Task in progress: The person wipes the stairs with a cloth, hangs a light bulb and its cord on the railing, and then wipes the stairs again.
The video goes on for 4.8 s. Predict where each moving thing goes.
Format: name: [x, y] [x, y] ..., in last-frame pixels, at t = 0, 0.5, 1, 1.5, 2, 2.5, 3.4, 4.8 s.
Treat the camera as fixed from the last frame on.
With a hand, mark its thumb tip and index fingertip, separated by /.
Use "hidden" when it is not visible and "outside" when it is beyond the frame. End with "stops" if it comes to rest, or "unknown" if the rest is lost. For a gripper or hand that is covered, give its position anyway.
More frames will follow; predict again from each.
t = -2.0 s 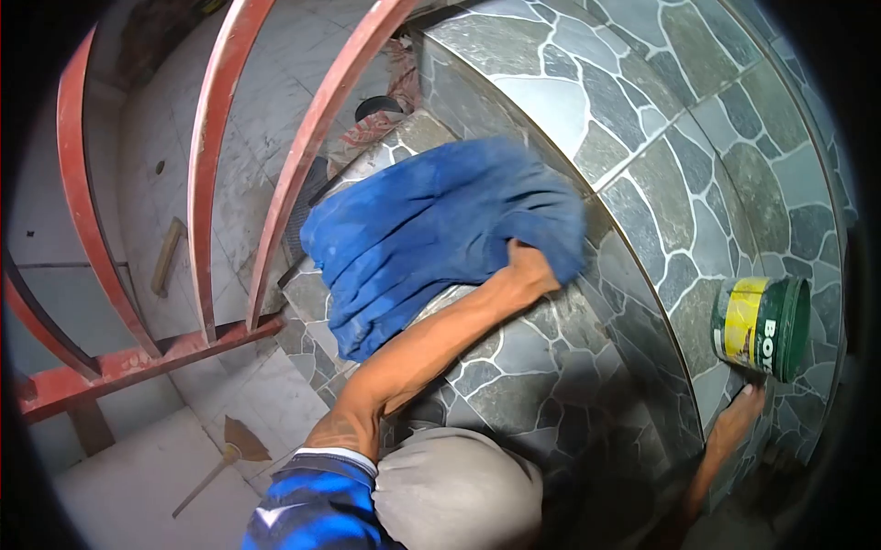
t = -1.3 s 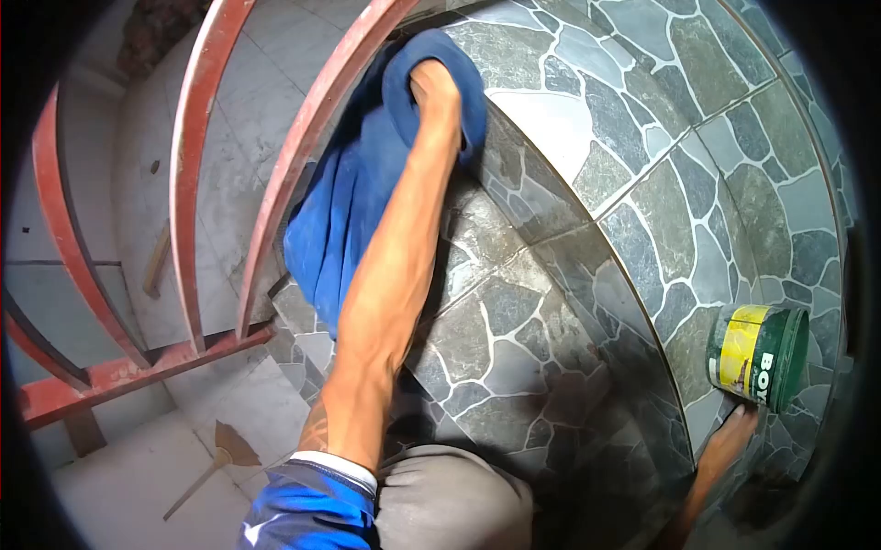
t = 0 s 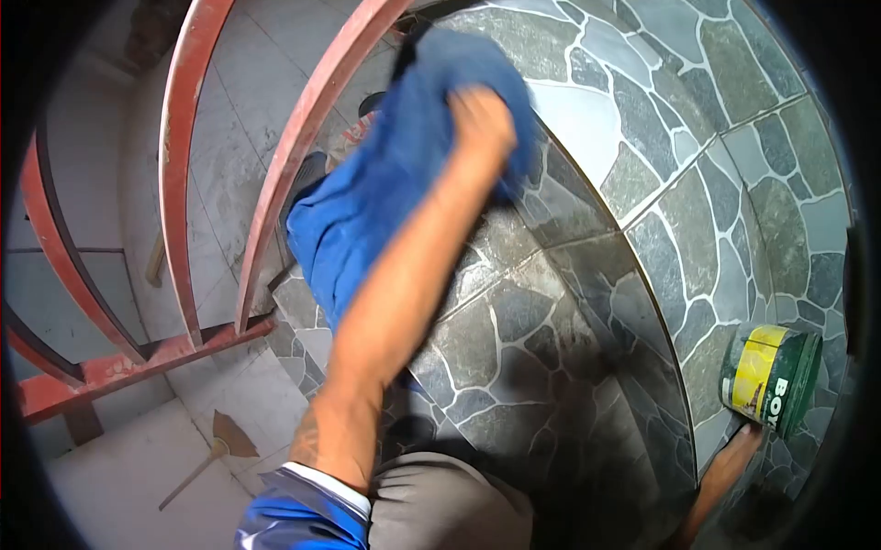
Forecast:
blue cloth: [392, 168] [388, 162] [374, 175] [370, 178] [389, 181] [390, 195] [417, 202] [478, 261]
left hand: [487, 135]/[472, 108] [507, 133]/[494, 110] [517, 144]/[507, 120] [494, 111]/[479, 90] [483, 125]/[470, 106] [501, 137]/[483, 106] [513, 152]/[504, 129] [601, 295]/[602, 275]

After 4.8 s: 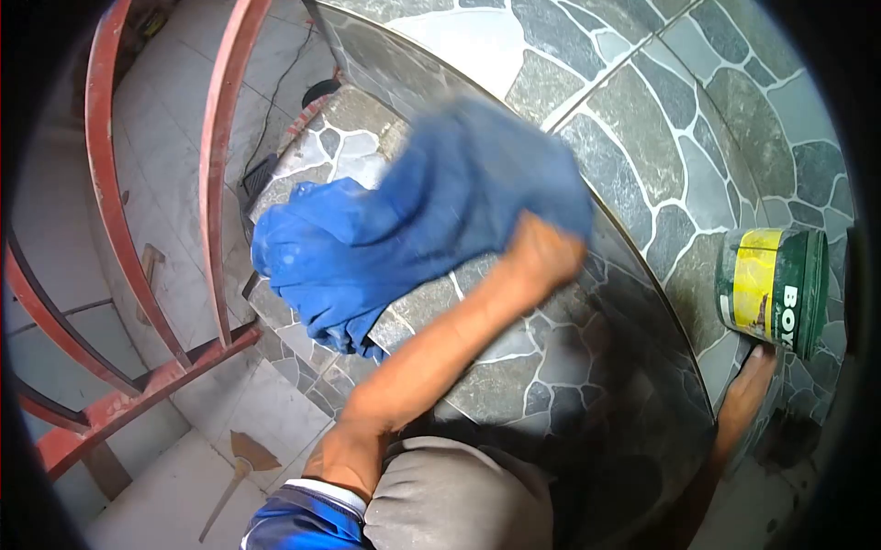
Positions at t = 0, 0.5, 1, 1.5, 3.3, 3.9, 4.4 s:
blue cloth: [420, 217] [398, 205] [431, 241] [417, 249] [418, 216] [414, 245] [413, 243]
left hand: [561, 227]/[558, 206] [553, 211]/[551, 205] [595, 262]/[594, 251] [570, 295]/[580, 267] [567, 291]/[574, 281] [574, 315]/[584, 301] [575, 311]/[587, 299]

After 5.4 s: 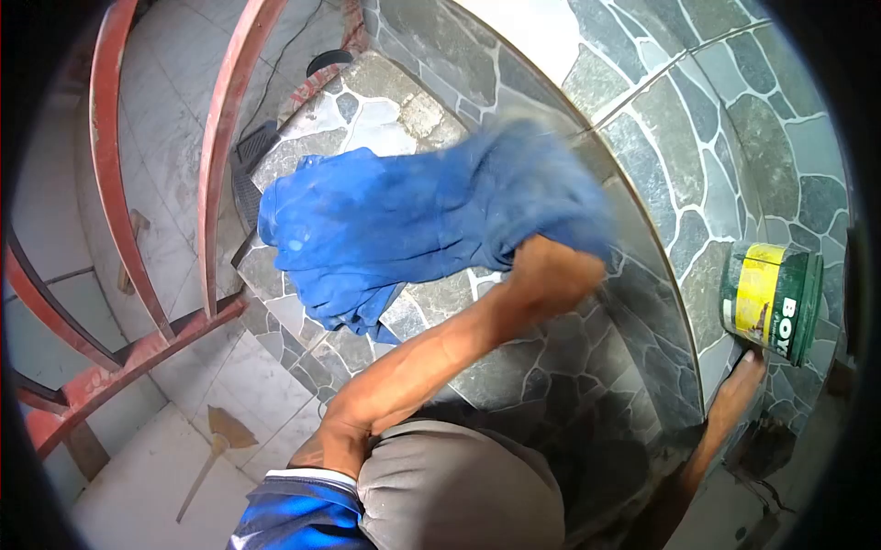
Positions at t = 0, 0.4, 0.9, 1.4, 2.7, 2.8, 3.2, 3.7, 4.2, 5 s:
blue cloth: [427, 217] [407, 215] [410, 215] [444, 207] [355, 266] [356, 280] [367, 242] [385, 233] [379, 248] [370, 256]
left hand: [578, 244]/[574, 245] [553, 246]/[552, 242] [541, 252]/[550, 226] [549, 257]/[559, 249] [504, 261]/[503, 260] [521, 267]/[530, 249] [566, 223]/[557, 225] [571, 265]/[565, 268] [573, 268]/[558, 273] [567, 273]/[557, 276]
right hand: [750, 356]/[755, 347] [749, 356]/[755, 348] [746, 359]/[747, 354] [739, 366]/[747, 352] [715, 432]/[721, 415] [688, 448]/[685, 439] [664, 340]/[686, 299] [649, 343]/[679, 288] [644, 345]/[674, 292] [643, 341]/[671, 295]

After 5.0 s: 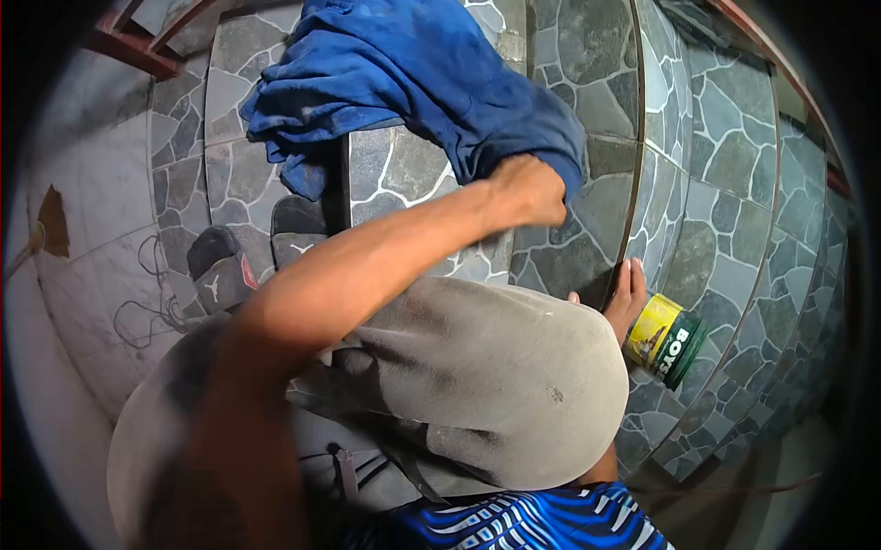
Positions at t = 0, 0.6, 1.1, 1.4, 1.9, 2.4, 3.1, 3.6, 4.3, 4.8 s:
blue cloth: [406, 80] [407, 86] [413, 85] [408, 88] [404, 88] [433, 87] [434, 88] [431, 89] stops
left hand: [549, 210]/[536, 209] [548, 219]/[541, 212] [553, 215]/[546, 208] [543, 220]/[532, 214] [546, 226]/[536, 219] [568, 226]/[560, 222] [542, 226]/[572, 197] [544, 204]/[581, 178] [531, 220]/[555, 199] [558, 222]/[558, 217]

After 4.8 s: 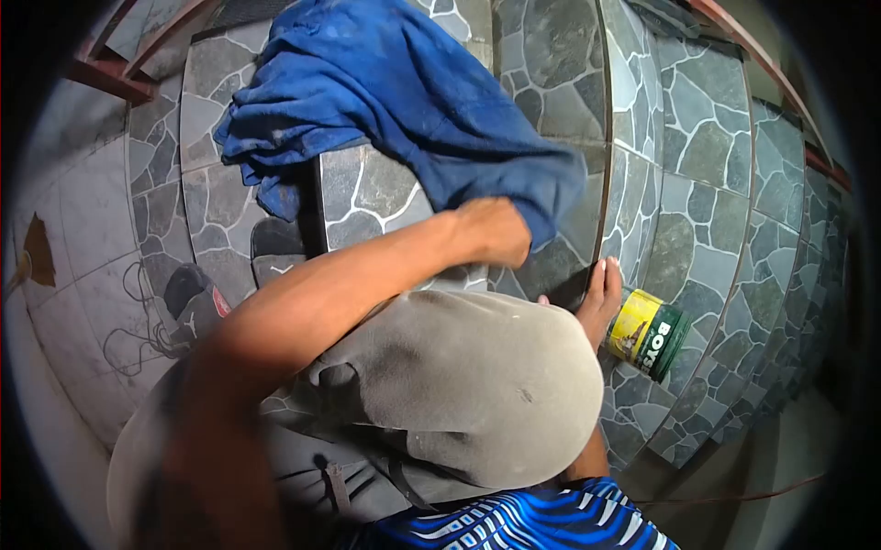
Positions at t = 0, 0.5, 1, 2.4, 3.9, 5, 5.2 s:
blue cloth: [392, 103] [395, 98] [383, 100] [398, 93] [364, 83] [364, 79] [369, 87]
left hand: [530, 228]/[530, 223] [545, 202]/[539, 193] [543, 210]/[537, 204] [562, 210]/[544, 203] [543, 212]/[520, 194] [519, 183]/[497, 161] [511, 245]/[494, 195]

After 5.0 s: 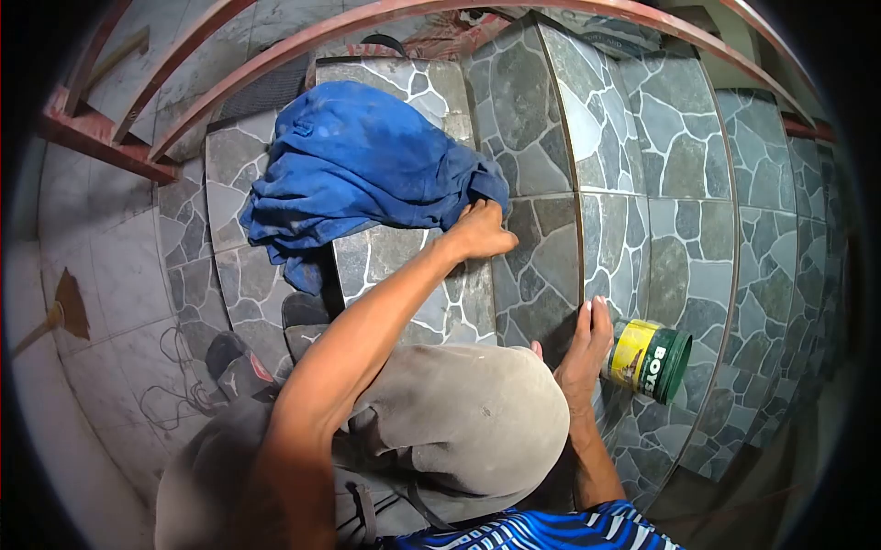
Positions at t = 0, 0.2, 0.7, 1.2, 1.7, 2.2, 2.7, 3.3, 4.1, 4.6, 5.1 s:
left hand: [507, 243]/[487, 224] [508, 300]/[489, 256] [536, 278]/[512, 251] [522, 281]/[506, 244] [513, 272]/[504, 238] [501, 269]/[494, 239] [514, 275]/[503, 245] [530, 280]/[513, 245] [524, 267]/[501, 235] [528, 282]/[514, 239] [521, 276]/[496, 248]

